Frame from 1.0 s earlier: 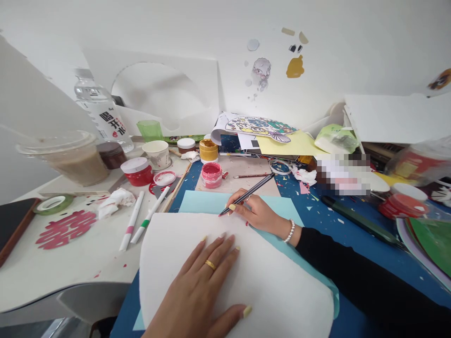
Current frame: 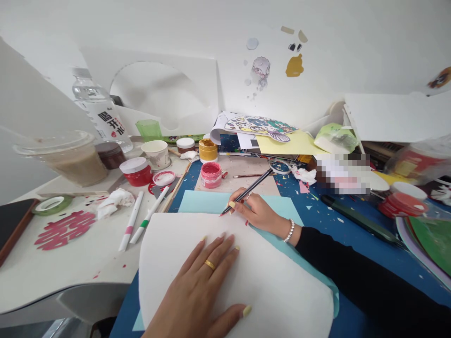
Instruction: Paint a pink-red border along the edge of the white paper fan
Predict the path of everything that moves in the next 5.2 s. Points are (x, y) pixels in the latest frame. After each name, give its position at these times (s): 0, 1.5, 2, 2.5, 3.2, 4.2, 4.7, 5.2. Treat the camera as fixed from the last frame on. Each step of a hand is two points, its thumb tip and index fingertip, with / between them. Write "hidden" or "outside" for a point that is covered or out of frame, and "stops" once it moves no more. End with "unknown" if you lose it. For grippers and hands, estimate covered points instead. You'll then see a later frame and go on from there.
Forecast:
black fine paintbrush: (246, 192) (289, 169) (288, 169) (288, 170) (279, 173) (276, 186) stops
open jar of pink-red paint: (211, 174) (211, 174) (211, 174) (211, 174) (212, 172) (241, 180) stops
right hand: (231, 203)/(230, 209) (271, 174)/(267, 176) (270, 176)/(266, 178) (272, 172)/(271, 174) (274, 172)/(271, 172) (260, 185)/(253, 185) stops

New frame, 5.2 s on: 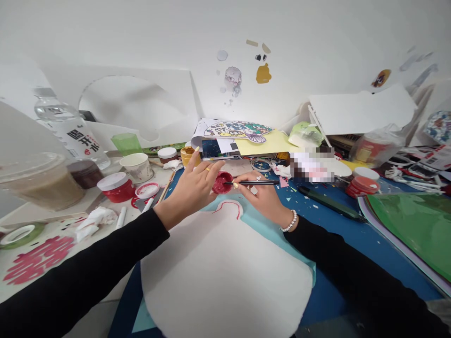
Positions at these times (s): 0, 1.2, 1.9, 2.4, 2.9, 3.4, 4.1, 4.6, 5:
black fine paintbrush: (252, 183) (247, 174) (248, 178) (237, 187) (237, 185) (230, 188) stops
open jar of pink-red paint: (223, 183) (191, 185) (194, 187) stops
left hand: (215, 185)/(226, 165) (200, 195)/(184, 170) outside/(217, 257) outside/(232, 264) outside/(230, 266) outside/(232, 266) outside/(232, 267) unknown
right hand: (239, 185)/(233, 186) (251, 170)/(248, 170) (237, 182)/(235, 182) (225, 194)/(224, 195) (225, 190)/(226, 193) (219, 194)/(219, 198) (216, 199)/(219, 202) stops

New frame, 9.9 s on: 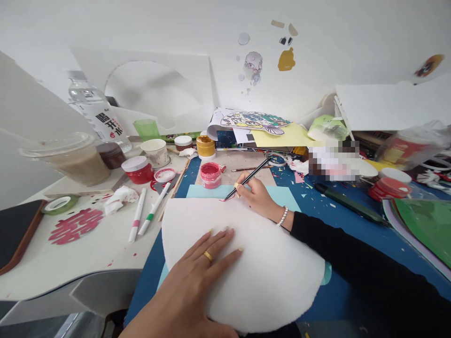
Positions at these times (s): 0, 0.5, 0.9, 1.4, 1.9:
right hand: (237, 185)/(239, 189) (238, 186)/(240, 188) (240, 183)/(242, 187) (230, 189)/(229, 190) (229, 190)/(229, 191)

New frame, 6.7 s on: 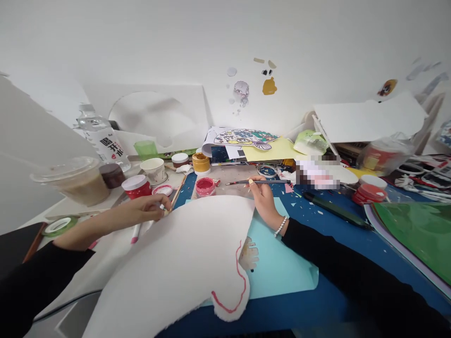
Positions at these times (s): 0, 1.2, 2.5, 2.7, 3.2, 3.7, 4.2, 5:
black fine paintbrush: (259, 182) (258, 204) (257, 207) (260, 202) (257, 207) (257, 207) (257, 205) (259, 203)
left hand: (165, 203)/(166, 211) (190, 215)/(183, 215) stops
right hand: (251, 181)/(250, 182) (247, 217)/(252, 221) (245, 218)/(252, 223) (247, 214)/(253, 219) (245, 220)/(251, 223) (244, 221)/(250, 224) (246, 216)/(253, 221) (246, 215)/(252, 219)

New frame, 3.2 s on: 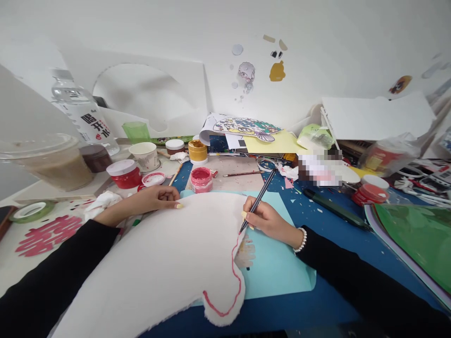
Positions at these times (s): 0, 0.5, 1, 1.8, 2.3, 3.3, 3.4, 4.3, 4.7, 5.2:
black fine paintbrush: (257, 202) (257, 202) (257, 200) (259, 198) (277, 177) (196, 158) (196, 158) (265, 192) (262, 203) (262, 198)
right hand: (244, 215)/(249, 219) (242, 216)/(248, 219) (244, 212)/(251, 216) (245, 210)/(251, 215) (265, 177)/(260, 176) (192, 164)/(198, 171) (192, 163)/(198, 170) (253, 195)/(254, 201) (244, 216)/(243, 214) (248, 209)/(247, 214)

